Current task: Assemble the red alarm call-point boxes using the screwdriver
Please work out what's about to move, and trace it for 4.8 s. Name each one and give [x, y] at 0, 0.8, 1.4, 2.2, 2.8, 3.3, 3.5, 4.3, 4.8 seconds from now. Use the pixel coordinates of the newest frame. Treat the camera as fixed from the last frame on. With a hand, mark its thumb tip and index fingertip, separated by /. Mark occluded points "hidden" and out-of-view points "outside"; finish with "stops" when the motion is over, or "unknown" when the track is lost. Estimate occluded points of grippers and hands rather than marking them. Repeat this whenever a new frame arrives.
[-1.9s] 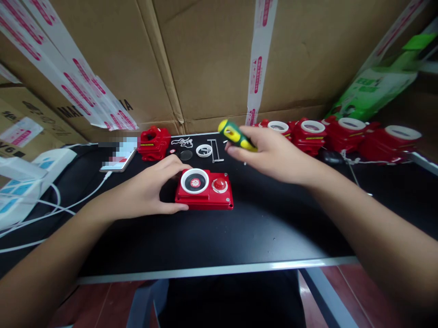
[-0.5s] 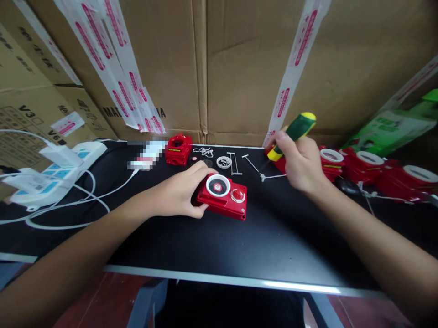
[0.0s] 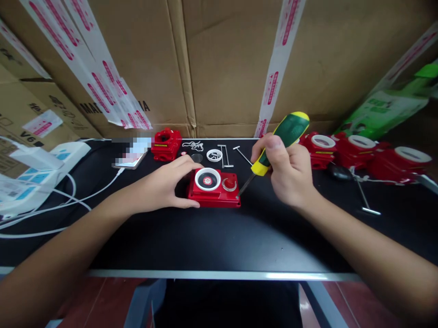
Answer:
green and yellow screwdriver: [269, 156] [263, 157] [264, 158] [265, 156] [263, 154] [255, 167] [281, 160] [272, 163] [273, 164]
small silver screw: [237, 198] [239, 199] [238, 197] [240, 196] [239, 192] [247, 200] [247, 200] [247, 204] [246, 204]
right hand: [266, 136]/[254, 166] [249, 152]/[245, 166] [243, 177]/[253, 164] [246, 186]/[253, 168] [246, 179]/[254, 165] [243, 172]/[249, 160] [266, 147]/[267, 148] [255, 166]/[261, 154] [254, 169]/[260, 157]

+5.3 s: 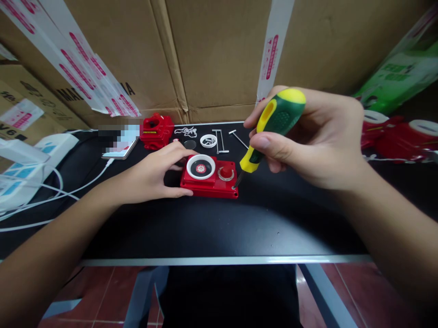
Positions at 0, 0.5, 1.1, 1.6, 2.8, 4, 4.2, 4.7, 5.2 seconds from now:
green and yellow screwdriver: [264, 138] [262, 139] [256, 141] [259, 142] [254, 135] [246, 132] [248, 126] [247, 138] [248, 130]
small silver screw: [234, 188] [233, 187] [234, 186] [232, 187] [238, 184] [235, 178] [235, 175] [232, 186] [234, 178]
left hand: [194, 194]/[202, 160] [194, 194]/[201, 160] [195, 193]/[201, 160] [194, 193]/[202, 160] [195, 194]/[202, 158] [195, 186]/[199, 154] [196, 186]/[199, 153] [191, 191]/[198, 158] [194, 190]/[198, 157]
right hand: [240, 148]/[250, 131] [239, 153]/[249, 133] [242, 148]/[242, 138] [253, 126]/[246, 125] [236, 154]/[249, 143] [226, 158]/[230, 144] [222, 155]/[234, 138] [226, 168]/[234, 159] [228, 145]/[240, 151]

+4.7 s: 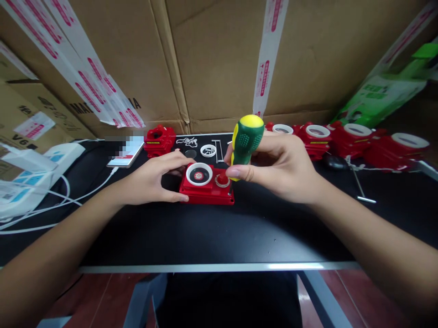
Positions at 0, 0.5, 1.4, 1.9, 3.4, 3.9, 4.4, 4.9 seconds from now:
green and yellow screwdriver: [242, 152] [243, 145] [239, 150] [243, 148] [245, 146] [248, 143] [249, 146] [245, 142]
right hand: [223, 179]/[231, 169] [225, 157]/[236, 162] [222, 188]/[235, 164] [225, 183]/[240, 168] [221, 173]/[260, 176] [224, 163]/[270, 173] [227, 169]/[262, 176] [221, 171]/[268, 177]

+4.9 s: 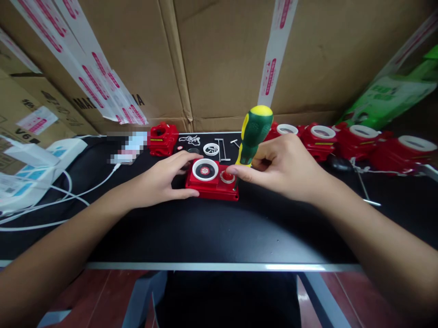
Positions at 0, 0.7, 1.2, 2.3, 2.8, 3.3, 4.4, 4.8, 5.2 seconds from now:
green and yellow screwdriver: [250, 143] [251, 141] [250, 139] [242, 142] [239, 145] [248, 150] [249, 142] stops
small silver screw: [234, 190] [235, 185] [233, 188] [231, 185] [231, 186] [230, 190] [228, 185] stops
right hand: [226, 172]/[274, 179] [227, 164]/[263, 176] [225, 168]/[254, 172] [227, 172]/[254, 172] [224, 174]/[263, 172] [228, 182]/[242, 180] [227, 167]/[245, 169] [231, 164]/[234, 171] [225, 160]/[248, 161]

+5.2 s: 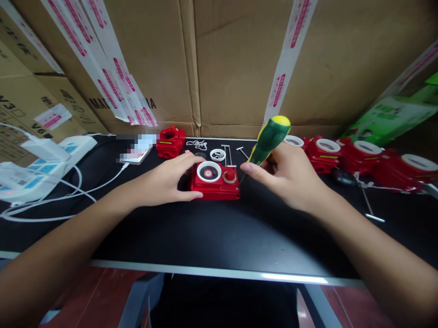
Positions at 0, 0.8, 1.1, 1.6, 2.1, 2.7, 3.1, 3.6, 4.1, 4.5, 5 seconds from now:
green and yellow screwdriver: [264, 149] [265, 148] [266, 151] [262, 146] [257, 147] [248, 150] [265, 156] [258, 149] [268, 150] [264, 147] [275, 151]
right hand: [237, 166]/[258, 168] [244, 167]/[270, 180] [247, 174]/[262, 179] [238, 170]/[258, 177] [235, 179]/[240, 160] [241, 181]/[240, 167] [237, 191]/[247, 171] [244, 182]/[237, 158] [238, 181]/[244, 159] [246, 176]/[237, 146] [240, 178]/[244, 158]

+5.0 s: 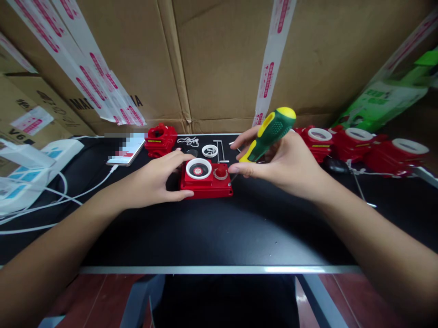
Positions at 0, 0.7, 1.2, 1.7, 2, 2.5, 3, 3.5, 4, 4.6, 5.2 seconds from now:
green and yellow screwdriver: [261, 143] [263, 144] [248, 137] [258, 137] [247, 138] [254, 130] [249, 167] [244, 177] [258, 155] [229, 121] [274, 154]
small silver screw: [229, 185] [229, 186] [229, 185] [230, 184] [229, 185] [229, 184] [228, 183] [229, 176] [229, 167] hidden hidden
left hand: [194, 192]/[197, 164] [193, 192]/[197, 164] [193, 192]/[196, 163] [193, 192]/[196, 162] [192, 192]/[196, 162] [192, 192]/[196, 162] [192, 192]/[195, 164] [193, 194]/[196, 165] [193, 198]/[202, 165] [193, 197]/[200, 164] [195, 187]/[196, 151]
right hand: [227, 173]/[232, 153] [226, 169]/[231, 158] [232, 167]/[234, 141] [228, 164]/[232, 146] [234, 166]/[235, 139] [247, 149]/[236, 129] [229, 179]/[236, 178] [234, 186]/[237, 187] [235, 167]/[235, 165] [215, 127]/[224, 130] [252, 144]/[257, 155]

